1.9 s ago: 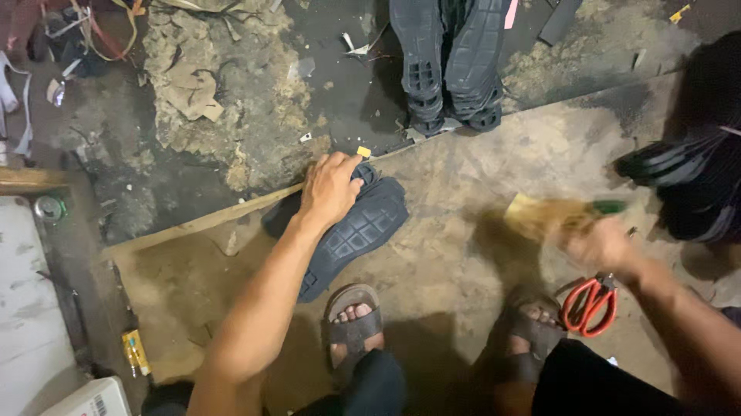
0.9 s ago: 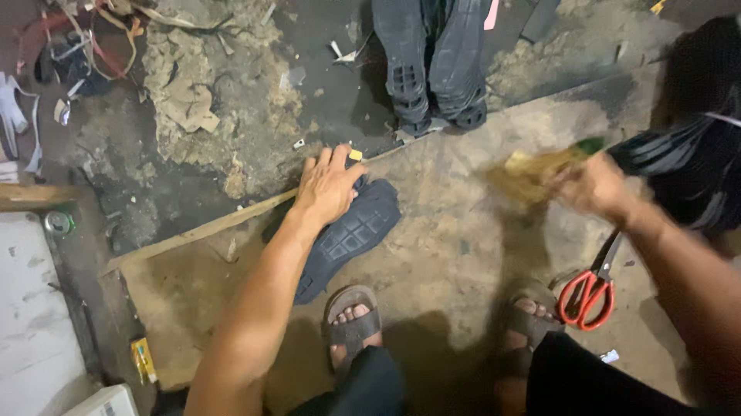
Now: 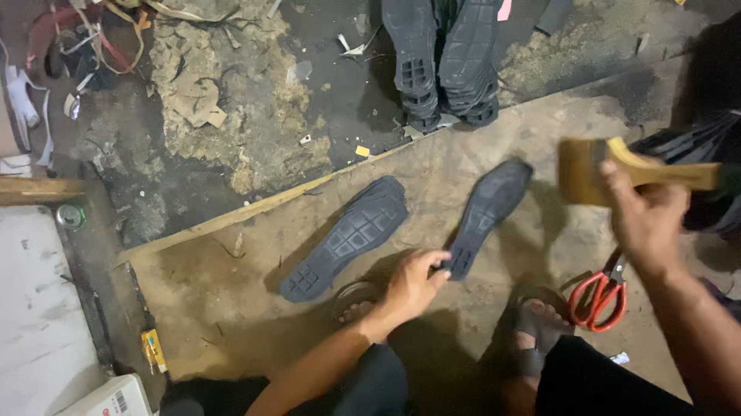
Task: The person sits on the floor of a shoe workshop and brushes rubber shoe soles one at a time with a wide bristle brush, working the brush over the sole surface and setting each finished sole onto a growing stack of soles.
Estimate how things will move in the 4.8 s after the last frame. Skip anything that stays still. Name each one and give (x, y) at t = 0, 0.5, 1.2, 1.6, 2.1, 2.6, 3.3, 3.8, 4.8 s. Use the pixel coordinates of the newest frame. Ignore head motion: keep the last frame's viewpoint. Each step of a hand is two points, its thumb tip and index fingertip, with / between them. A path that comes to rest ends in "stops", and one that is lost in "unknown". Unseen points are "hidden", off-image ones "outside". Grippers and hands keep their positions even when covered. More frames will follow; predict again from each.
wide bristle brush with yellow and green handle: (631, 173) (604, 114) (513, 255) (491, 278) (495, 256) (506, 261) (483, 321) (479, 317) (446, 318)
black rubber shoe sole: (486, 215) (483, 217) (496, 202) (496, 202) (496, 202) (496, 202) (546, 216) (518, 222) (487, 216)
left hand: (447, 269)/(450, 249) (439, 273)/(441, 258) (432, 252)/(437, 246) (429, 254)/(437, 248) (429, 253)/(437, 248) (425, 250)/(441, 249) (518, 242)/(524, 217) (434, 249)/(434, 230) (416, 255)/(416, 235)
right hand: (594, 181)/(595, 170) (572, 135)/(579, 143) (501, 282)/(503, 285) (499, 289)/(517, 301) (501, 270)/(515, 281) (500, 281)/(499, 269) (479, 342)/(476, 330) (482, 337)/(480, 328) (456, 328)/(455, 317)

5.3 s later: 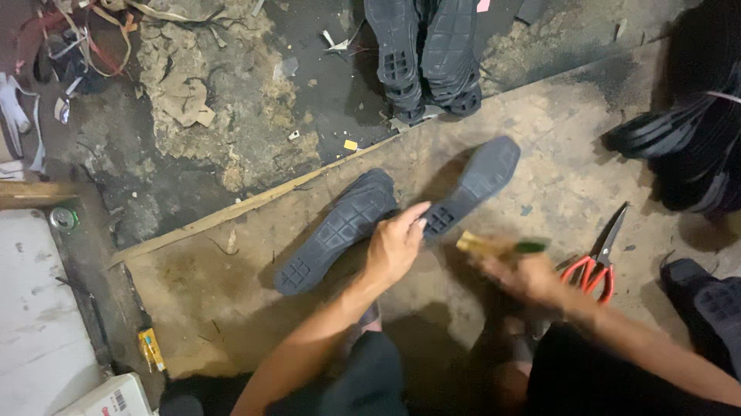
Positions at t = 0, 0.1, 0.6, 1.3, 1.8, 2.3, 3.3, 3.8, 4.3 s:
wide bristle brush with yellow and green handle: (496, 245) (554, 194) (559, 128) (505, 263) (508, 262) (508, 260) (508, 254) (505, 261) (506, 263)
black rubber shoe sole: (472, 187) (459, 190) (447, 209) (358, 227) (381, 227) hidden hidden hidden hidden
stack of black rubber soles: (337, 230) (337, 230) (337, 230) (337, 230) (334, 219) (313, 229) (335, 212) (332, 192) (300, 186)
left hand: (421, 228)/(424, 210) (412, 237)/(414, 221) (404, 255)/(406, 238) (321, 246)/(303, 219) (359, 248)/(335, 212) (349, 254)/(322, 204) (361, 233)/(343, 202) (356, 199)/(359, 185) (350, 202)/(340, 182)
right hand: (482, 266)/(475, 250) (514, 224)/(513, 213) (526, 153)/(528, 148) (503, 279)/(497, 270) (500, 277)/(495, 265) (495, 273)/(495, 264) (501, 274)/(501, 267) (494, 277)/(494, 270) (498, 279)/(495, 269)

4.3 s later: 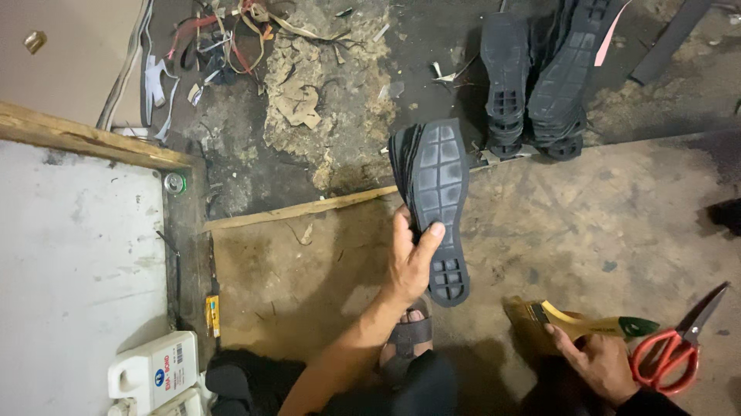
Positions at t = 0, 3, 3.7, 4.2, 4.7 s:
wide bristle brush with yellow and green handle: (570, 324) hidden (553, 351) (560, 370) (575, 373)
red-handled scissors: (677, 344) (677, 344) (677, 344) (677, 344) (682, 376)
stack of black rubber soles: (435, 208) (198, 345) hidden hidden hidden
left hand: (437, 228)/(428, 207) (329, 306)/(322, 279) (309, 325)/(311, 305) (329, 278)/(338, 258) (409, 247)/(425, 219)

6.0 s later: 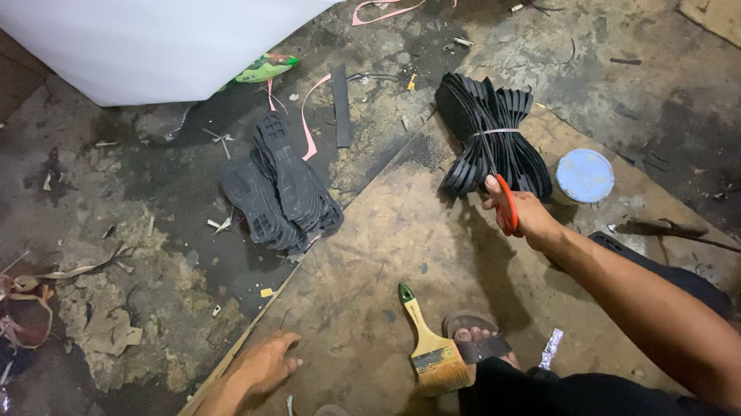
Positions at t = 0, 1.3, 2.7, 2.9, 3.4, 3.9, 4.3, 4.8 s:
wide bristle brush with yellow and green handle: (431, 344) (431, 344) (431, 344) (431, 344) (434, 317) (430, 325) (413, 347) (412, 151)
red-handled scissors: (501, 196) (482, 264) stops
stack of black rubber soles: hidden (506, 139) (338, 306) (320, 330) (258, 323) (237, 315) stops
black rubber shoe sole: hidden hidden hidden hidden hidden hidden (267, 297) (310, 251)
left hand: (298, 363)/(297, 339) (297, 356)/(295, 331) (360, 288)/(369, 278) (351, 321)/(357, 312) (283, 307)/(283, 301) (264, 320)/(235, 316) (278, 337)/(250, 324) (313, 314)/(292, 296)
right hand: (492, 180)/(487, 211) (478, 165)/(497, 144) (380, 306)/(367, 285) (399, 306)/(389, 299) (441, 325)/(447, 307) (442, 328)/(432, 332) (430, 351)/(419, 337) (408, 173)/(407, 163)

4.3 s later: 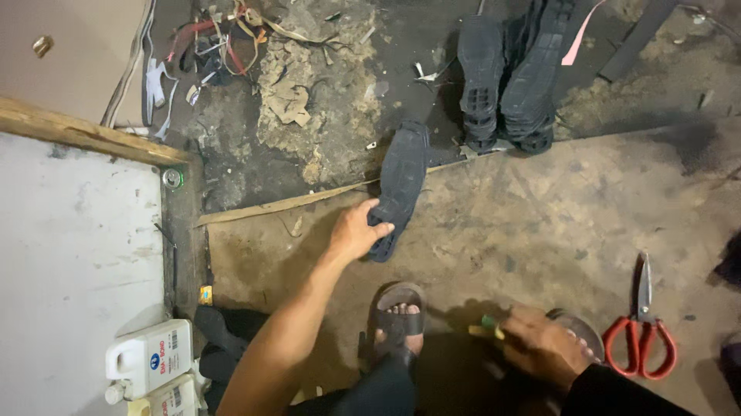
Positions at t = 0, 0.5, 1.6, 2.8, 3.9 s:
wide bristle brush with yellow and green handle: (489, 330) (691, 171) (525, 297) (525, 284) (712, 169)
black rubber shoe sole: (399, 188) (484, 185) (538, 232) (538, 232) (535, 239)
left hand: (391, 228)/(375, 200) (455, 241)/(450, 213) (468, 281)/(468, 270) (479, 326)/(484, 308) (480, 293)/(479, 278)
right hand: (503, 348)/(501, 328) (653, 188)/(659, 177) (531, 300)/(541, 297) (548, 294)/(536, 284) (675, 180)/(682, 180)

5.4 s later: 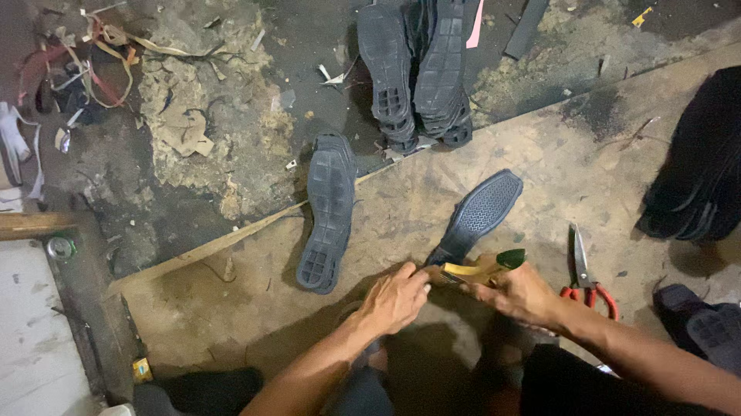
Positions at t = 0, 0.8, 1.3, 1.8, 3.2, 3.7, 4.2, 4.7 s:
wide bristle brush with yellow and green handle: (475, 269) (610, 207) (594, 119) (525, 188) (510, 170) (485, 305) (477, 301) (485, 326)
black rubber shoe sole: (475, 220) (454, 216) (425, 237) (392, 246) stops
left hand: (423, 289)/(425, 277) (424, 272)/(428, 256) (379, 282)/(386, 272) (351, 299)/(345, 275) (431, 328)/(444, 296) (418, 292)/(424, 279) (414, 285)/(425, 271) (452, 297)/(450, 268)
right hand: (475, 291)/(468, 281) (561, 217)/(558, 209) (572, 137)/(581, 139) (524, 213)/(513, 203) (515, 190)/(513, 177) (489, 314)/(490, 304) (482, 323)/(485, 316) (481, 353)/(495, 353)

